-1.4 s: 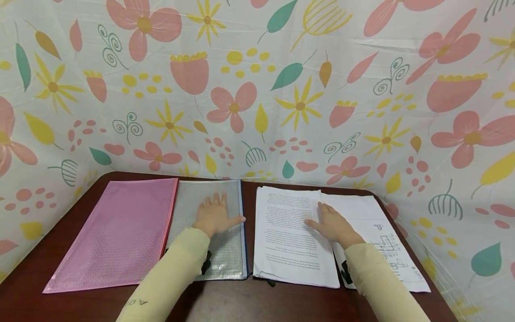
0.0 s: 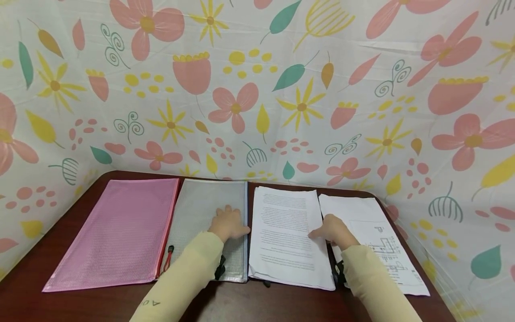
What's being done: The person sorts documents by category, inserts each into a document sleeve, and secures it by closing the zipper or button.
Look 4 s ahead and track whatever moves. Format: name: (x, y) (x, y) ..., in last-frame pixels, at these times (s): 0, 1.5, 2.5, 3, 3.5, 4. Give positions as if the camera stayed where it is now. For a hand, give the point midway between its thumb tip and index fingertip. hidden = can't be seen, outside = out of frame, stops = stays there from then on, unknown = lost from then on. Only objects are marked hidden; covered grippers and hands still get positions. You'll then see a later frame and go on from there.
stack of printed text pages: (289, 234) (297, 222) (287, 221) (284, 219) (280, 219) (278, 217)
right hand: (326, 234) (342, 228) (329, 223) (326, 218) (321, 220) (319, 221)

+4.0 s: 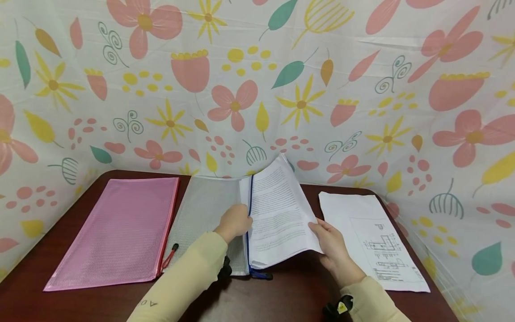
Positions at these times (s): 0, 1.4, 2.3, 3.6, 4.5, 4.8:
left hand: (255, 220) (255, 219) (267, 240) (254, 224) (254, 218) (254, 216)
right hand: (319, 219) (315, 221) (316, 223) (322, 230) (317, 227) (317, 227)

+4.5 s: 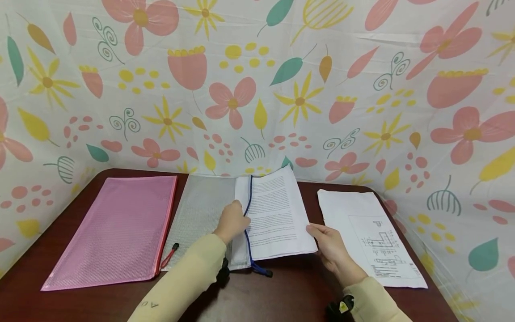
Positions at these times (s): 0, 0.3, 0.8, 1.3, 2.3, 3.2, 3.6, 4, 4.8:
clear mesh pouch with blue zipper: (208, 221) (209, 221) (208, 221) (209, 220) (215, 222) (218, 223) (219, 223) stops
left hand: (252, 216) (253, 214) (248, 211) (251, 209) (256, 211) (260, 213) (261, 215) stops
right hand: (315, 225) (315, 225) (317, 222) (315, 219) (310, 222) (306, 221) (306, 211) (304, 213) (304, 202)

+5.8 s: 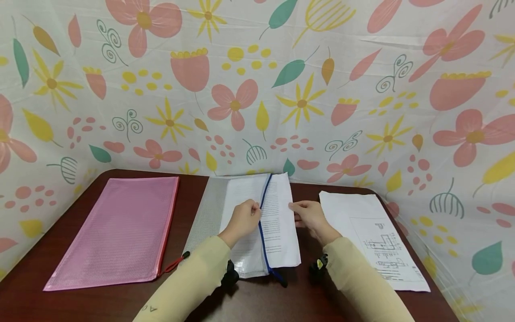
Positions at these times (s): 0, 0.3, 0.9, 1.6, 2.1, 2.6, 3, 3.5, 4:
clear mesh pouch with blue zipper: (224, 222) (225, 222) (228, 221) (233, 221) (234, 220) (234, 221) (237, 223) stops
stack of printed text pages: (259, 223) (257, 224) (251, 223) (243, 222) (242, 221) stops
left hand: (267, 211) (265, 210) (268, 207) (271, 205) (270, 203) (272, 207) (282, 220) (281, 244) unknown
right hand: (298, 206) (298, 216) (294, 216) (284, 217) (282, 217) (290, 229) (291, 272) (295, 280) (294, 274)

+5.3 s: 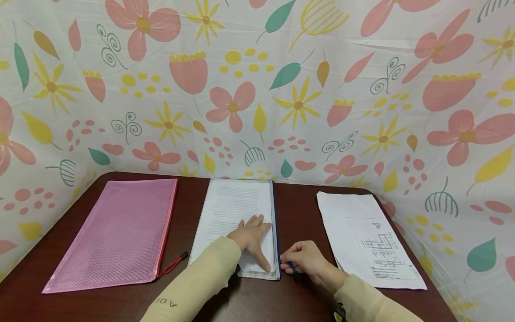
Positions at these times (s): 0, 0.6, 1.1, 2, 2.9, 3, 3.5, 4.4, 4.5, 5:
right hand: (289, 258) (289, 252) (288, 245) (288, 236) (290, 227) (291, 225) (290, 219) (289, 210) (289, 209) (289, 204)

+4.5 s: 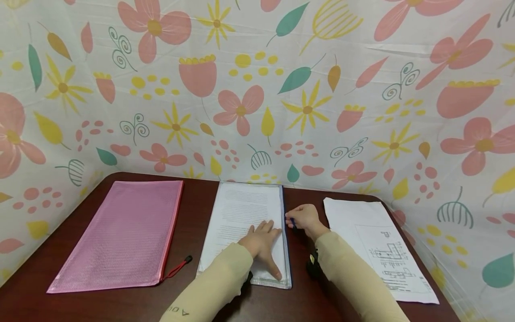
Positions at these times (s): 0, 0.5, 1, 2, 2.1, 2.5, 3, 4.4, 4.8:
right hand: (295, 215) (295, 209) (294, 201) (293, 190) (293, 189) (292, 186) (295, 188) (331, 211) (347, 222)

